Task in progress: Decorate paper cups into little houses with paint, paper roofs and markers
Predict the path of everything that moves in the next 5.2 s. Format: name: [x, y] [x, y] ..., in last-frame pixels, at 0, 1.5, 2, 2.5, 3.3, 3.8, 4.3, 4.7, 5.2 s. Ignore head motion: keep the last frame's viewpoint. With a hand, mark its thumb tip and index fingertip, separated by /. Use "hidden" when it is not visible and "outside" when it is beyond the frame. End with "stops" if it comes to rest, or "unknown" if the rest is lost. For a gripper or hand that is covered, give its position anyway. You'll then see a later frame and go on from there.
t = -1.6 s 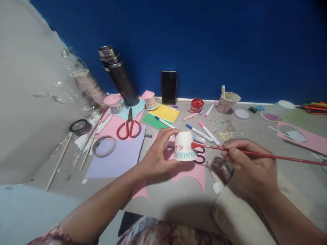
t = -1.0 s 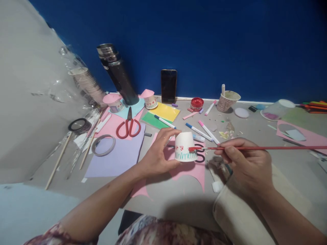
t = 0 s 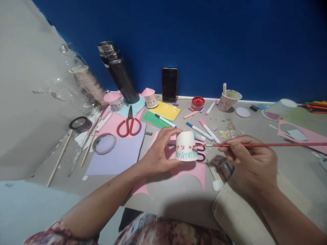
long red paintbrush: [259, 145] [260, 148] [261, 147] [261, 146] [268, 147] [267, 150] [266, 150] [267, 150] [267, 146]
left hand: [185, 161]/[185, 134] [187, 164]/[186, 135] [183, 161]/[185, 134] [182, 161]/[185, 134] stops

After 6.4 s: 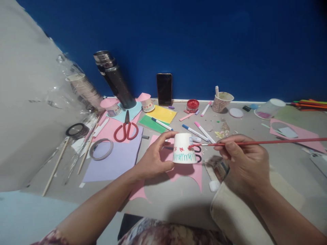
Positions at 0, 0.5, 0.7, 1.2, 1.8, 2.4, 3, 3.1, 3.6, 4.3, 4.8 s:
white paper cup with drawn grass and window: [184, 148] [183, 148] [184, 148] [183, 148] [183, 148] [183, 147] [189, 153] [190, 154] [184, 152] [180, 148] [181, 149]
long red paintbrush: [258, 142] [258, 144] [258, 144] [259, 142] [258, 144] [260, 142] [218, 173] [218, 174] [228, 169] [248, 155] [250, 153]
left hand: [175, 164]/[179, 134] [176, 164]/[179, 135] [176, 164]/[178, 135] [177, 164]/[178, 134] [177, 164]/[178, 135] [178, 163]/[178, 134] [184, 174]/[185, 139] [185, 176]/[185, 137] [180, 165]/[182, 139] stops
right hand: [224, 140]/[222, 144] [224, 142]/[222, 145] [223, 142]/[221, 145] [226, 141]/[224, 145] [223, 143]/[221, 146] [223, 141]/[222, 145] [194, 178]/[198, 137] [192, 177]/[196, 137] [207, 158]/[204, 139] [226, 150]/[220, 152] [222, 149]/[219, 151]

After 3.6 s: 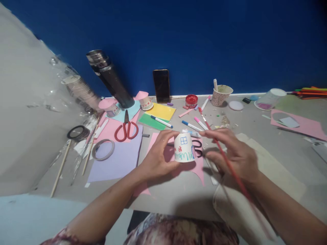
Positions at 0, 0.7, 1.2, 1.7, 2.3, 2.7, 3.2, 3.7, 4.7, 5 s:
long red paintbrush: [228, 162] [248, 147] [249, 145] [251, 144] [251, 142] [252, 140] [255, 141] [255, 137] stops
right hand: [207, 152]/[203, 134] [225, 144]/[219, 146] [222, 143]/[218, 145] [223, 140]/[219, 144] [222, 138]/[220, 143] [223, 138]/[219, 142] [222, 138]/[218, 143] [221, 137]/[218, 142] [224, 135]/[221, 139] [223, 135]/[220, 140]

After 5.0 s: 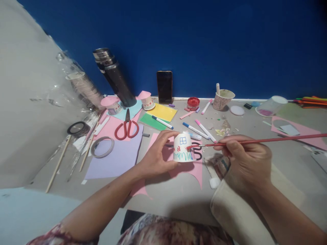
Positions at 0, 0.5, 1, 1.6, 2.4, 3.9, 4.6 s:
white paper cup with drawn grass and window: [183, 148] [182, 147] [182, 147] [182, 147] [183, 147] [146, 113] [157, 119]
long red paintbrush: [256, 142] [255, 141] [255, 142] [256, 143] [257, 140] [263, 147] [247, 141]
left hand: [179, 162]/[181, 136] [178, 162]/[181, 136] [180, 162]/[181, 136] [182, 162]/[181, 137] [179, 162]/[181, 136] [131, 115]/[145, 104] [149, 120]/[159, 121]
right hand: [223, 139]/[221, 143] [224, 139]/[221, 143] [221, 141]/[218, 145] [222, 141]/[219, 145] [222, 138]/[221, 143] [233, 132]/[222, 134] [228, 130]/[222, 133]

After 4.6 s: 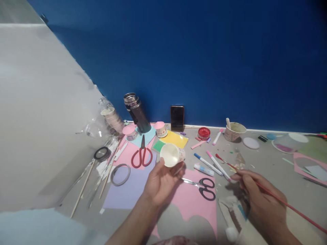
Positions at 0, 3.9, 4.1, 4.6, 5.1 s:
white paper cup with drawn grass and window: [172, 155] [150, 138] [150, 138] [162, 144] [188, 164]
long red paintbrush: [266, 191] [251, 184] [252, 185] [266, 189] [284, 193]
left hand: [166, 158]/[174, 156] [149, 136]/[146, 132] [151, 135]/[146, 131] [155, 136]/[155, 136] [188, 162]/[186, 155]
right hand: [243, 175]/[237, 174] [238, 179]/[234, 176] [238, 180]/[234, 177] unknown

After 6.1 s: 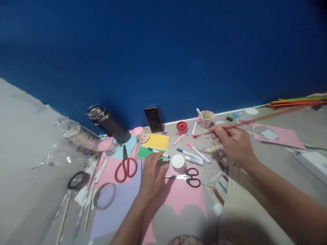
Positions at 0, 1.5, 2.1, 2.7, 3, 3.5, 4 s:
white paper cup with drawn grass and window: [179, 164] [179, 164] [179, 164] [179, 164] [179, 164] [162, 143] [156, 141]
long red paintbrush: [253, 121] [180, 106] stops
black-handled scissors: [185, 177] [185, 177] [185, 177] [185, 177] [187, 179] [186, 181] [204, 147]
left hand: [165, 163]/[164, 153] [158, 176]/[158, 181] [158, 183]/[159, 187] [172, 181]/[170, 165] [176, 163]/[176, 151] [161, 144]/[157, 138] [154, 149]/[150, 141]
right hand: [212, 126]/[207, 132] [201, 151]/[199, 153] [201, 153]/[200, 156] [194, 180]/[196, 174] [195, 179]/[195, 177] [195, 181]/[194, 178] [209, 149]/[214, 150]

